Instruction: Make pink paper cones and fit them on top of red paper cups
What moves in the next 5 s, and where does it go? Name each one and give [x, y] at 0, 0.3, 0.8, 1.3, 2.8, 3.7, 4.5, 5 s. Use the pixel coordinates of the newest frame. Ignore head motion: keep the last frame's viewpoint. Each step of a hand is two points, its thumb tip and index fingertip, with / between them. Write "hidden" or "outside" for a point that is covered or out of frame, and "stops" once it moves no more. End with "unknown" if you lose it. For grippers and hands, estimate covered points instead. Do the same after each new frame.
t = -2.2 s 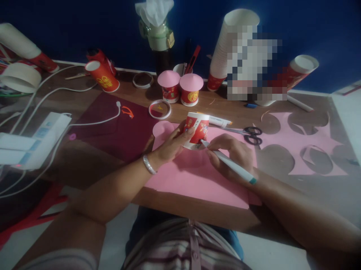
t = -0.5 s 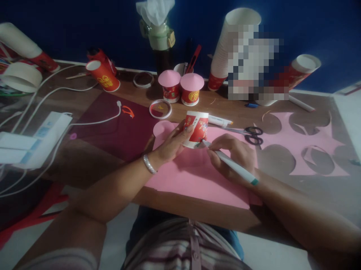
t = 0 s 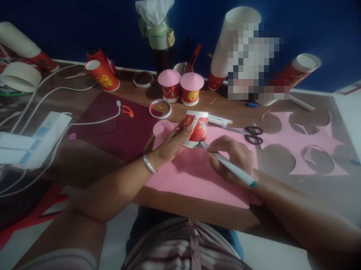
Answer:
white marker with green end: [229, 164] [229, 165] [242, 133] [241, 138] [226, 171] stops
right hand: [207, 153]/[209, 154] [206, 152]/[208, 155] [229, 127]/[228, 132] [223, 135]/[224, 138] [207, 155]/[205, 160] stops

